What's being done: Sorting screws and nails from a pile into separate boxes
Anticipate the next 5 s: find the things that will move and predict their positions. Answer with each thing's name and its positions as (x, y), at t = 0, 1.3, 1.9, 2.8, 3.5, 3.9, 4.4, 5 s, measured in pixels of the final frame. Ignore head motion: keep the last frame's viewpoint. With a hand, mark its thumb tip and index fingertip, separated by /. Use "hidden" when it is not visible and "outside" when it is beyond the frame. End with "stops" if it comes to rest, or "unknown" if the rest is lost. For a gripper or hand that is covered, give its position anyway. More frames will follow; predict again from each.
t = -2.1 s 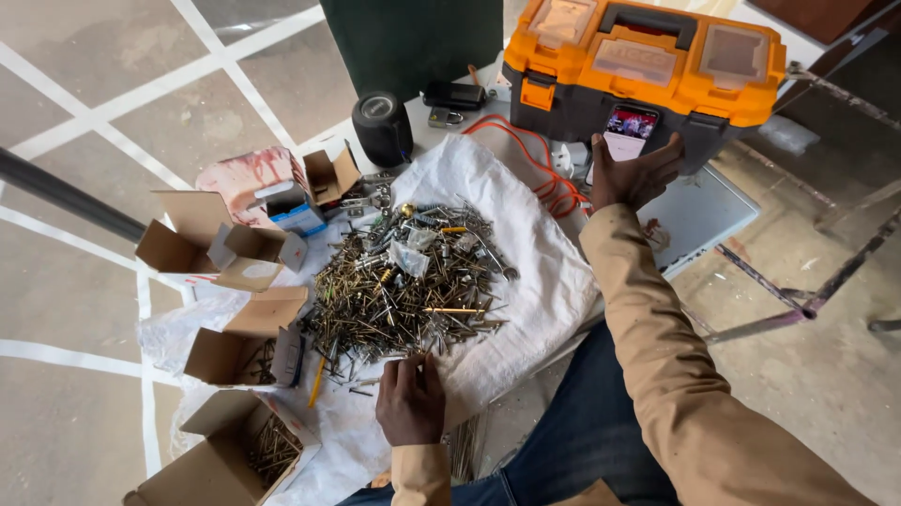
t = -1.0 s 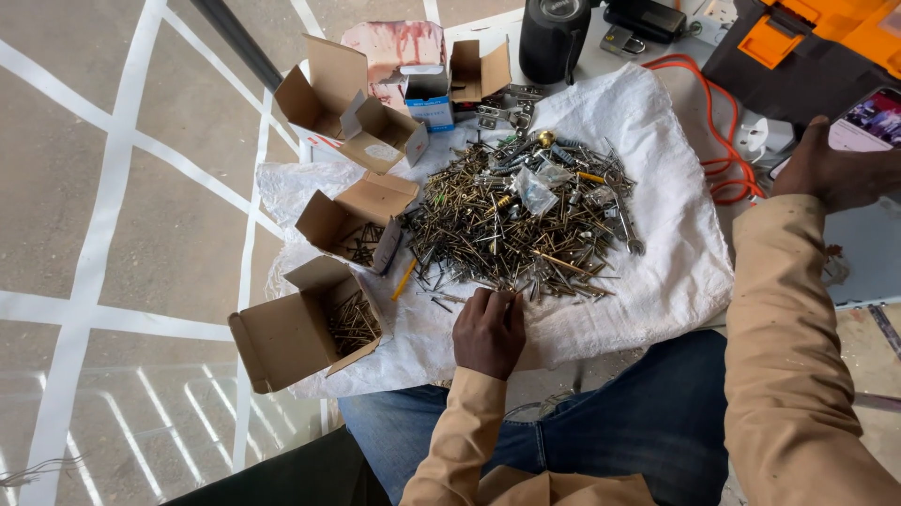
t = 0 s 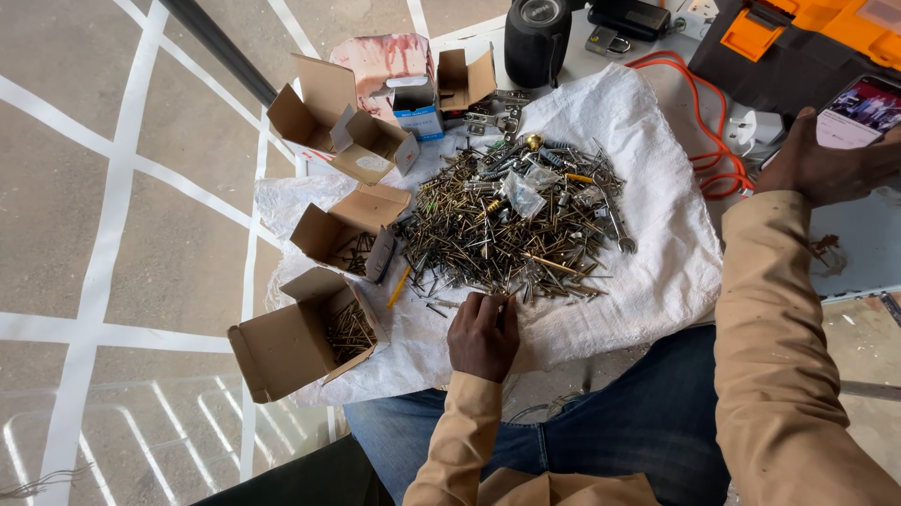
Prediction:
smartphone with lit screen: (857, 115) (743, 198) stops
bunch of dark screws: hidden hidden hidden hidden (463, 320) (454, 321) (409, 324) (412, 325)
thin metal screw: hidden hidden hidden hidden (498, 289) (463, 300) hidden hidden
left hand: (513, 299)/(506, 305) (498, 302)/(495, 304) (498, 304)/(495, 306) (483, 322)/(485, 318) (479, 310)/(473, 305) (476, 308)/(472, 305) (409, 322)/(419, 317) (407, 322)/(421, 320)
right hand: (813, 114)/outside (536, 262)/(544, 253) (593, 214)/(597, 213) (509, 280)/(511, 276) (511, 285)/(503, 266) (474, 308)/(471, 295) (490, 272)/(487, 261) (441, 309)/(447, 304)

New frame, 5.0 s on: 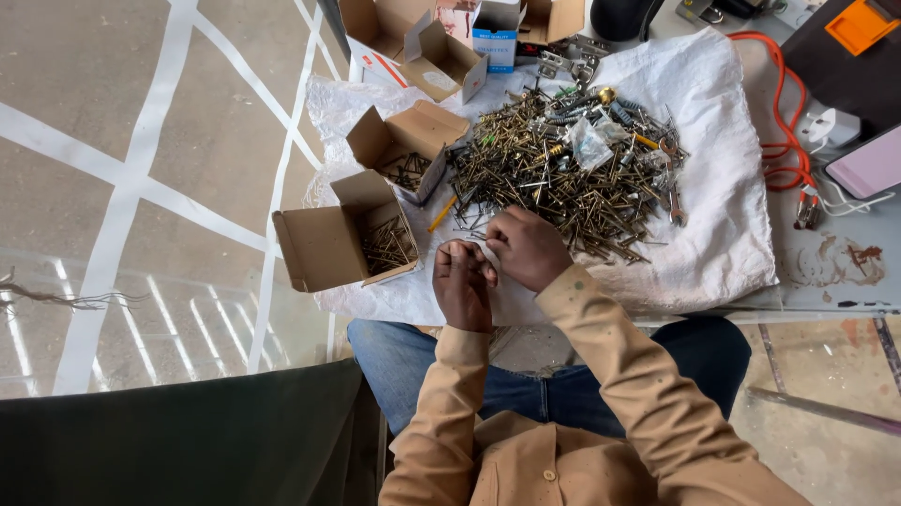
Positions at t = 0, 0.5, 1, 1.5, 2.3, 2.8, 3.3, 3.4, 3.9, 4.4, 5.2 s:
bunch of dark screws: (459, 252) (492, 247) (461, 247) (469, 239) (468, 243) (468, 243) (478, 240) (481, 241) (496, 244) (496, 252) (500, 243)
dark screw: hidden hidden hidden hidden (521, 180) (530, 192) (584, 193) (582, 194) (512, 242) hidden hidden
left hand: (455, 247)/(469, 248) (503, 249)/(498, 238) (464, 243)/(478, 236) (470, 239)/(477, 228) (472, 239)/(484, 234) (472, 240)/(483, 234) (483, 242)/(490, 234) (487, 242)/(494, 235) (502, 244)/(504, 234) (505, 247)/(508, 242) (503, 248)/(507, 244)
right hand: (488, 244)/(495, 240) (495, 244)/(497, 243) (456, 223)/(466, 220) (490, 232)/(491, 225) (511, 183)/(508, 169) (532, 193)/(529, 187) (589, 191)/(590, 182) (586, 191)/(588, 184) (518, 245)/(519, 235) (509, 255)/(512, 250) (527, 237)/(526, 226)

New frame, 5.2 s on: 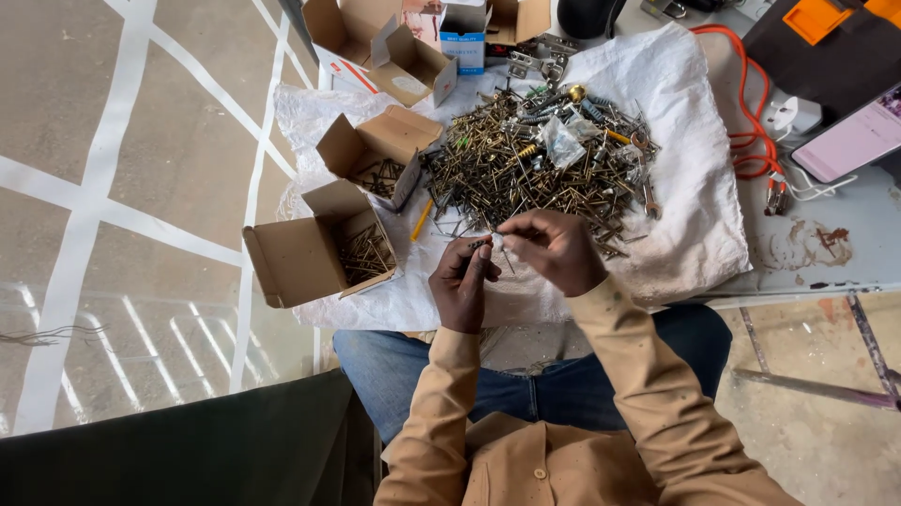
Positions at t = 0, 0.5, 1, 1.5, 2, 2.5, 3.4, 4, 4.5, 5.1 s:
bunch of dark screws: (479, 245) (486, 249) (477, 249) (476, 249) (492, 247) (490, 250) (477, 247) (475, 246) (461, 248) (438, 250)
dark screw: hidden hidden (530, 228) (516, 233) (501, 242) hidden hidden hidden hidden hidden
left hand: (482, 249)/(485, 245) (491, 253)/(488, 237) (484, 250)/(492, 244) (484, 248)/(491, 244) (491, 249)/(498, 239) (497, 252)/(503, 241) (487, 246)/(493, 240) (486, 245)/(488, 232) (472, 241)/(485, 236) (443, 246)/(456, 246)
right hand: (505, 237)/(503, 226) (505, 253)/(500, 228) (527, 235)/(534, 216) (524, 232)/(520, 223) (503, 242)/(504, 233) (506, 240)/(501, 237) (508, 237)/(506, 236) (498, 246)/(497, 246) (522, 217)/(523, 212) (510, 199)/(506, 178)

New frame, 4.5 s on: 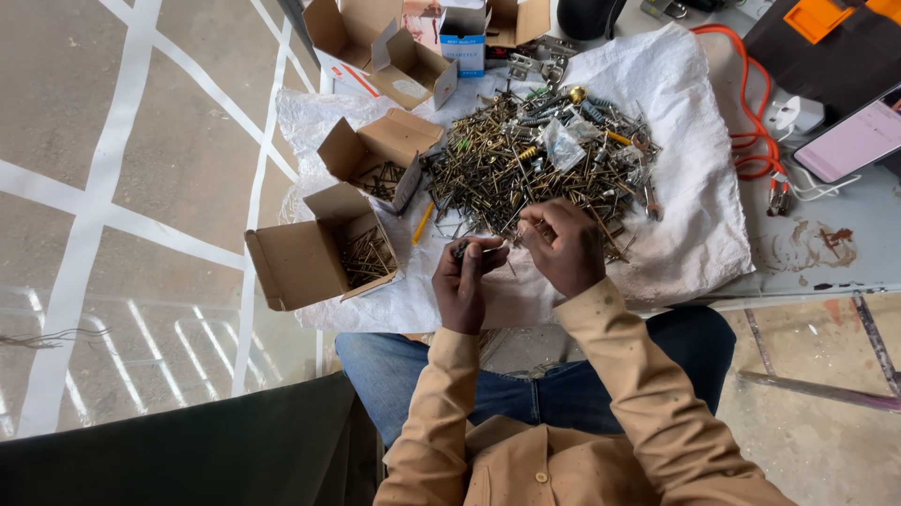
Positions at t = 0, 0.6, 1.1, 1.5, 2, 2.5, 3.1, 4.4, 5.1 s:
bunch of dark screws: (460, 250) (437, 253) (439, 257) (440, 256) (449, 254) (447, 255) (439, 254) (444, 266) (445, 268)
left hand: (471, 243)/(484, 239) (443, 248)/(456, 248) (446, 251)/(459, 252) (447, 250)/(460, 251) (457, 247)/(471, 237) (458, 246)/(468, 231) (440, 247)/(450, 246) (427, 248)/(450, 260) (430, 249)/(450, 262)
right hand: (522, 219)/(522, 214) (509, 201)/(506, 181) (516, 195)/(517, 190) (552, 180)/(552, 183) (481, 250)/(481, 255) (470, 254)/(475, 254) (471, 253)/(474, 244) (462, 208)/(450, 181) (537, 194)/(534, 187)

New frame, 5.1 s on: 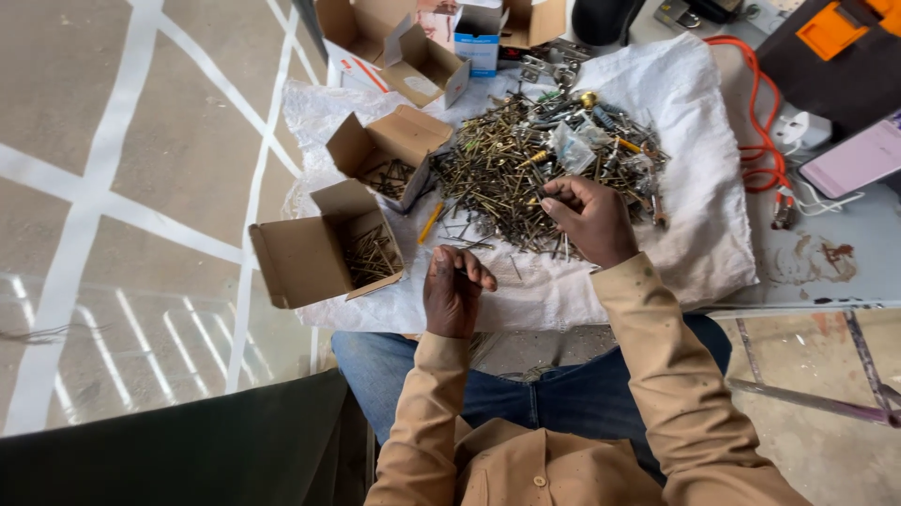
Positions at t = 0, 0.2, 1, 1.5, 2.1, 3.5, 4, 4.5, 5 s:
long dark screw: (542, 194) (554, 196) (486, 250) (473, 254) hidden hidden hidden hidden hidden
left hand: (438, 249)/(459, 263) (436, 249)/(458, 264) (439, 246)/(465, 264) (480, 251)/(474, 261) (452, 246)/(468, 254) (477, 251)/(479, 250) (491, 254)/(494, 251) (468, 249)/(484, 248) (465, 251)/(482, 234)
right hand: (550, 197)/(547, 189) (569, 206)/(567, 190) (497, 259)/(496, 253) (478, 264)/(477, 260) (502, 258)/(498, 250) (528, 229)/(534, 221) (494, 246)/(501, 246) (517, 244)/(518, 245) (482, 256)/(483, 255)

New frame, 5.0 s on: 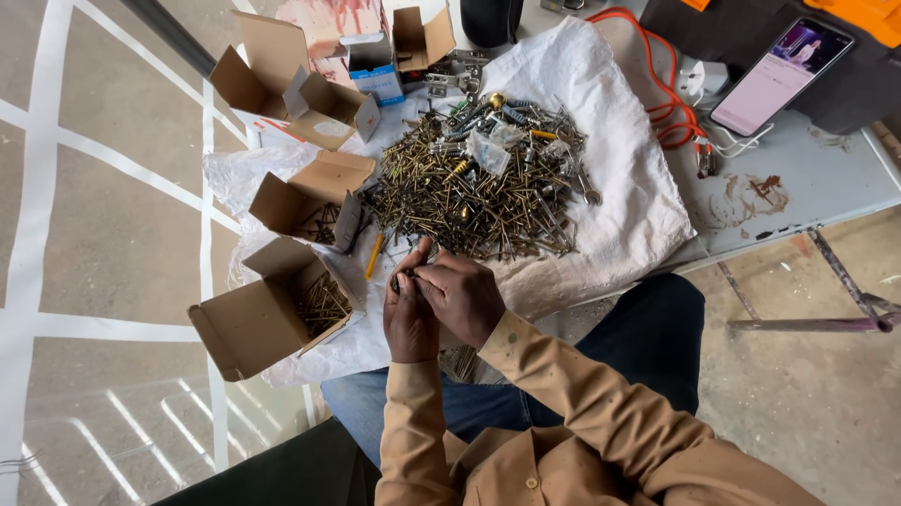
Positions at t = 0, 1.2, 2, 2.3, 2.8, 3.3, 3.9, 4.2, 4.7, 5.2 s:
dark screw: hidden (478, 217) (487, 221) (418, 277) (419, 285) hidden hidden hidden hidden hidden
left hand: (402, 275)/(416, 255) (392, 277)/(404, 273) (384, 280)/(402, 281) (385, 279)/(409, 286) (410, 277)/(418, 273) (387, 274)/(405, 284) (382, 277)/(405, 286) (368, 278)/(399, 275) (375, 272)/(400, 275) (373, 284)/(404, 290)
right hand: (416, 277)/(417, 275) (485, 224)/(483, 215) (495, 220)/(488, 219) (425, 276)/(420, 274) (421, 284)/(416, 281) (415, 284)/(413, 277) (398, 305)/(397, 297) (386, 300)/(386, 275) (400, 296)/(388, 271) (396, 300)/(390, 287)

